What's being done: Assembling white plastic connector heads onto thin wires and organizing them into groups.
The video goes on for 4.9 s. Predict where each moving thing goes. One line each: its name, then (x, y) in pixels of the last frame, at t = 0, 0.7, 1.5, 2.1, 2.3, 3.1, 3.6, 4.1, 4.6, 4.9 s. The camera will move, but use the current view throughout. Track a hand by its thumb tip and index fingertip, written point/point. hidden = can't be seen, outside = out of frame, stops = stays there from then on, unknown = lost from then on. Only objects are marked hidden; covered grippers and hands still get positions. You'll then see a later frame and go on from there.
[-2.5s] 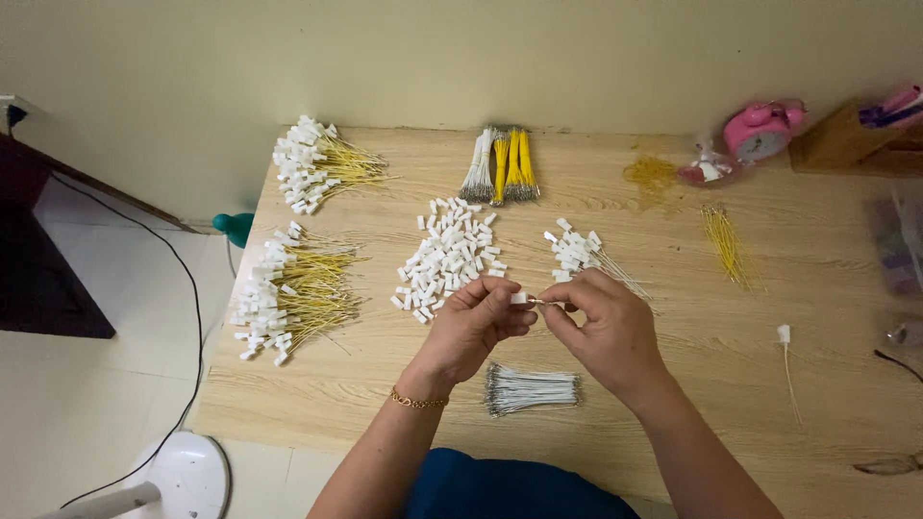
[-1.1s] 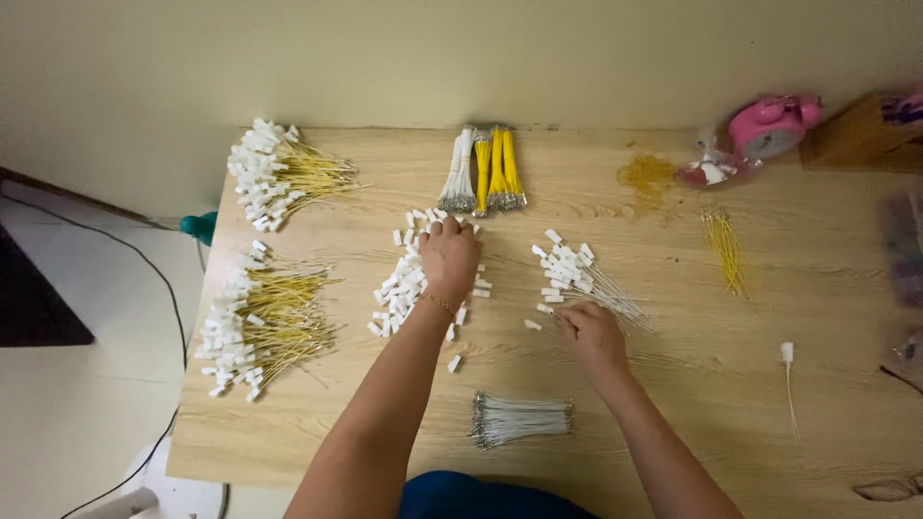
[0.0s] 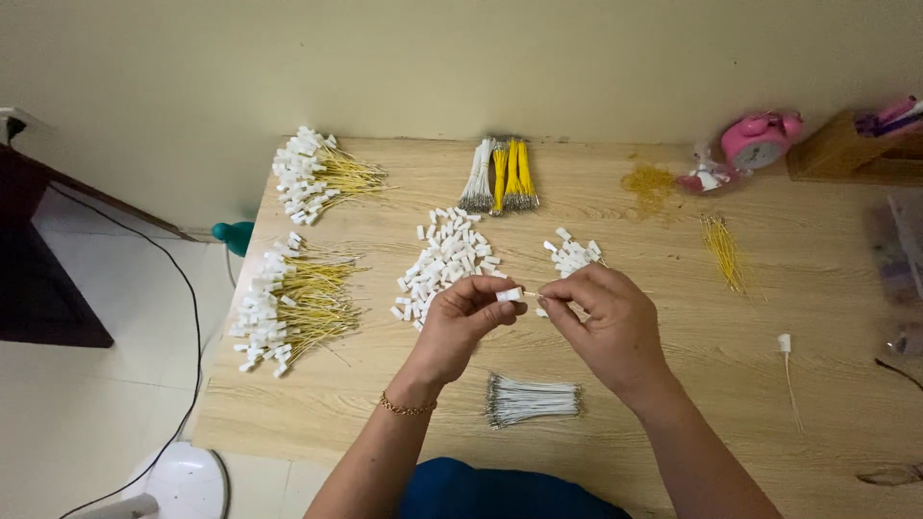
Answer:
white plastic connector head: (509, 294) (510, 307) (532, 323) (538, 321) (538, 321) hidden hidden hidden hidden hidden
thin white wire: (535, 294) (534, 309) (547, 326) (566, 330) (566, 330) hidden hidden hidden hidden hidden
white plastic connector head: hidden hidden hidden hidden hidden (487, 318) (509, 318) (509, 311) (511, 317) (517, 319)
left hand: (514, 307)/(510, 282) (516, 317)/(517, 291) (500, 320)/(496, 304) (492, 284)/(490, 283) (498, 294)/(498, 294) (486, 326)/(487, 306) (513, 321)/(514, 313) (504, 314)/(506, 300) (497, 311)/(504, 306) (504, 313)/(508, 310)
right hand: (550, 304)/(546, 300) (548, 317)/(541, 312) (547, 327)/(552, 326) (523, 378)/(516, 364) (510, 411)/(512, 394) (546, 332)/(539, 319) (533, 334)/(532, 328) (542, 330)/(541, 324) (540, 330)/(539, 326) (535, 333)/(536, 327)

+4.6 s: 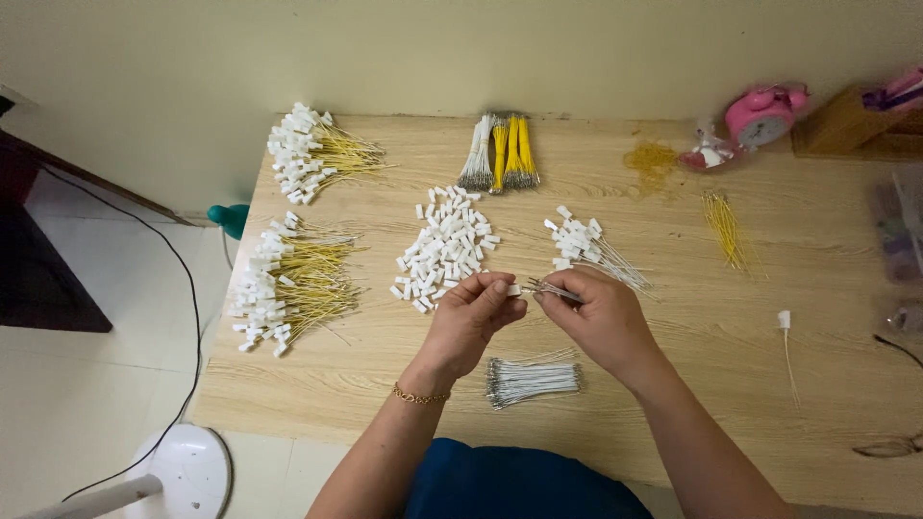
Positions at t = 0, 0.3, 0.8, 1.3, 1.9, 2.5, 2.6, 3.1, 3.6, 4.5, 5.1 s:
white plastic connector head: (513, 290) (519, 292) (533, 297) (538, 293) (538, 293) hidden hidden hidden hidden hidden hidden
small bunch of white wires: (555, 290) (553, 292) (551, 296) (558, 298) (584, 263) (563, 278) (564, 279) (563, 283) (556, 280) (559, 294) (581, 267)
white plastic connector head: hidden hidden hidden hidden hidden (513, 279) (512, 280) (514, 283) (521, 288) (540, 290) (540, 290)
left hand: (499, 284)/(506, 279) (507, 286)/(511, 284) (522, 289)/(522, 293) (489, 257)/(486, 246) (508, 241)/(514, 233) (497, 263)/(517, 267) (496, 264)/(515, 268) (500, 266)/(513, 271) (510, 274)/(518, 279) (493, 269)/(493, 257) (510, 256)/(517, 246)
right hand: (543, 300)/(543, 297) (538, 304)/(539, 298) (542, 308)/(544, 303) (561, 307)/(558, 305) (576, 267)/(570, 265) (546, 290)/(544, 282) (547, 288)/(543, 282) (545, 294)/(543, 293) (542, 295)/(538, 296) (561, 302)/(557, 300) (578, 277)/(576, 252)

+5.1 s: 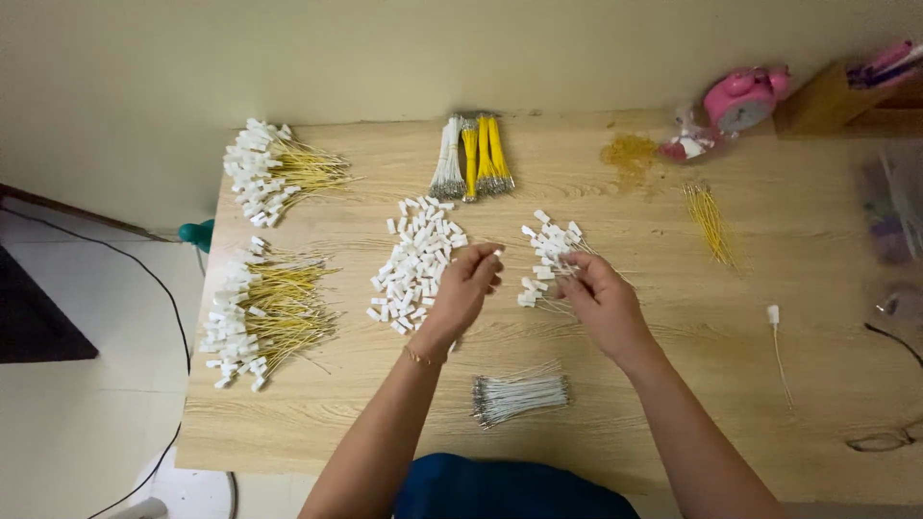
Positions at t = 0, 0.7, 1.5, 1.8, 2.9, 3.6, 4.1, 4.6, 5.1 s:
small bunch of white wires: (568, 271) (531, 292) (545, 303) (543, 302) (548, 297) (538, 301) (554, 286) (549, 297) (538, 314)
white plastic connector head: (498, 254) (500, 299) (498, 300) (498, 299) (515, 299) (516, 300) (515, 288) hidden hidden
white plastic connector head: hidden hidden hidden hidden hidden hidden hidden (501, 286) (506, 307)
left hand: (494, 261)/(501, 249) (494, 295)/(505, 293) (479, 286)/(498, 289) (480, 287)/(497, 289) (503, 288)/(513, 291) (503, 276)/(489, 264) (462, 276)/(453, 265) (487, 281)/(504, 283) (490, 298)/(508, 301)
right hand: (565, 282)/(562, 255) (527, 297)/(523, 300) (532, 310)/(526, 313) (532, 314)/(529, 321) (540, 311)/(535, 315) (536, 310)/(532, 304) (554, 302)/(549, 280) (534, 306)/(534, 301) (531, 325)/(529, 318)

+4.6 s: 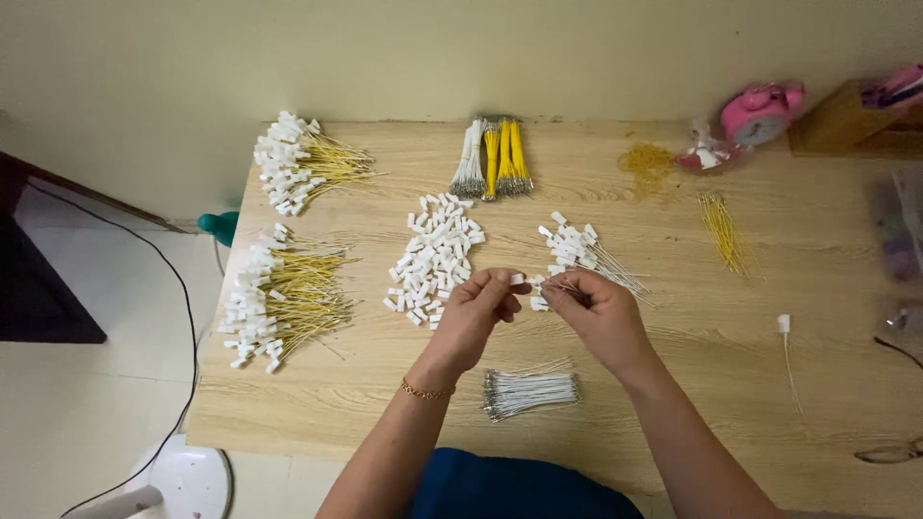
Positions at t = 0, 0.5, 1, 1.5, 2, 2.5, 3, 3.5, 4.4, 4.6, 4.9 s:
small bunch of white wires: (562, 288) (553, 302) (558, 301) (547, 317) (561, 306) (558, 302) (539, 304) (556, 301) (553, 308) stops
white plastic connector head: (516, 278) (521, 296) (527, 298) (526, 317) (531, 291) hidden hidden hidden hidden hidden hidden
white plastic connector head: hidden hidden hidden hidden hidden hidden (517, 299) (517, 295) (524, 301) (528, 303) (537, 309)
left hand: (503, 272)/(519, 276) (507, 286)/(523, 292) (515, 287)/(525, 298) (517, 306)/(525, 322) (484, 298)/(484, 297) (502, 291)/(501, 283) (521, 301)/(522, 293) (510, 298)/(514, 284) (508, 298)/(516, 289) (512, 300)/(517, 291) (527, 307)/(529, 299)
right hand: (547, 297)/(547, 292) (545, 311)/(544, 305) (545, 308)/(544, 305) (536, 325)/(536, 324) (566, 304)/(563, 301) (550, 310)/(549, 304) (536, 316)/(534, 309) (547, 311)/(543, 303) (547, 314)/(540, 307) (548, 314)/(544, 306) (549, 319)/(547, 317)

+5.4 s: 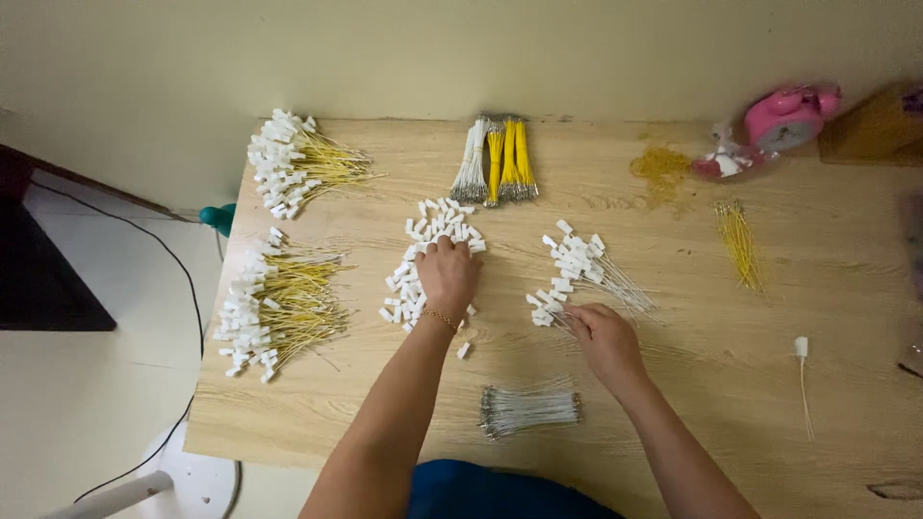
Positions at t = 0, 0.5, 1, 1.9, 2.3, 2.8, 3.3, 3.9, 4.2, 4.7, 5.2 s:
small bunch of white wires: (567, 319) (565, 298) (553, 321) (544, 325) (555, 333) (552, 328) (553, 316) hidden hidden hidden hidden
white plastic connector head: hidden hidden (516, 285) (520, 318) (521, 316) (533, 316) (539, 310) (538, 314) hidden hidden hidden
left hand: (477, 258)/(460, 253) (476, 263)/(471, 261) (503, 286)/(512, 271) (504, 323)/(505, 301) (507, 321)/(509, 299) (517, 318)/(518, 303) (525, 313)/(528, 300) (462, 295)/(468, 278) (458, 284)/(459, 278) (464, 302)/(463, 275) (492, 332)/(486, 319)
right hand: (572, 323)/(567, 316) (562, 307)/(559, 297) (549, 328)/(546, 321) (552, 342)/(551, 339) (556, 339)/(558, 335) (550, 327)/(555, 332) (550, 322)/(555, 320) (564, 308)/(563, 306) (533, 354)/(531, 352) (517, 395)/(522, 388) (540, 342)/(539, 330)

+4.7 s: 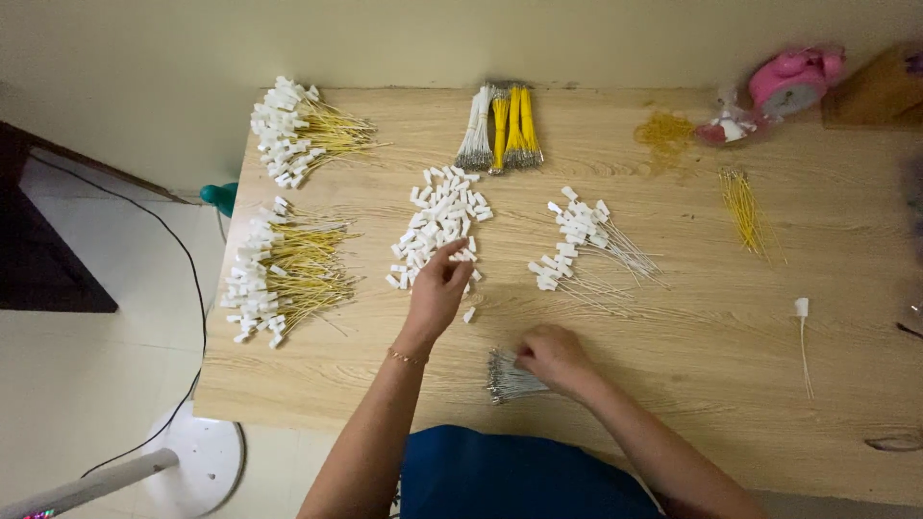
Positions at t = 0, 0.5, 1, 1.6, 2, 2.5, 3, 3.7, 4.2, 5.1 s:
white plastic connector head: hidden (488, 294) (512, 302) (523, 288) (525, 290) (511, 282) (518, 284) (526, 293) (535, 314) (548, 318)
small bunch of white wires: hidden (546, 292) (551, 289) (543, 285) (553, 284) (562, 288) (562, 285) (562, 291) (553, 311) (580, 275)
left hand: (467, 269)/(465, 243) (495, 296)/(490, 284) (509, 285)/(512, 281) (517, 288)/(523, 281) (524, 290)/(529, 284) (495, 270)/(502, 259) (516, 291)/(519, 266) (508, 289)/(520, 277) (521, 310)/(527, 303) (489, 278)/(485, 265)
right hand: (520, 363)/(525, 357) (543, 307)/(542, 295) (542, 303)/(539, 293) (538, 297)/(535, 299) (539, 299)/(538, 292) (545, 300)/(546, 294) (551, 298)/(551, 290) (553, 306)/(546, 294) (547, 326)/(544, 316) (574, 285)/(571, 274)

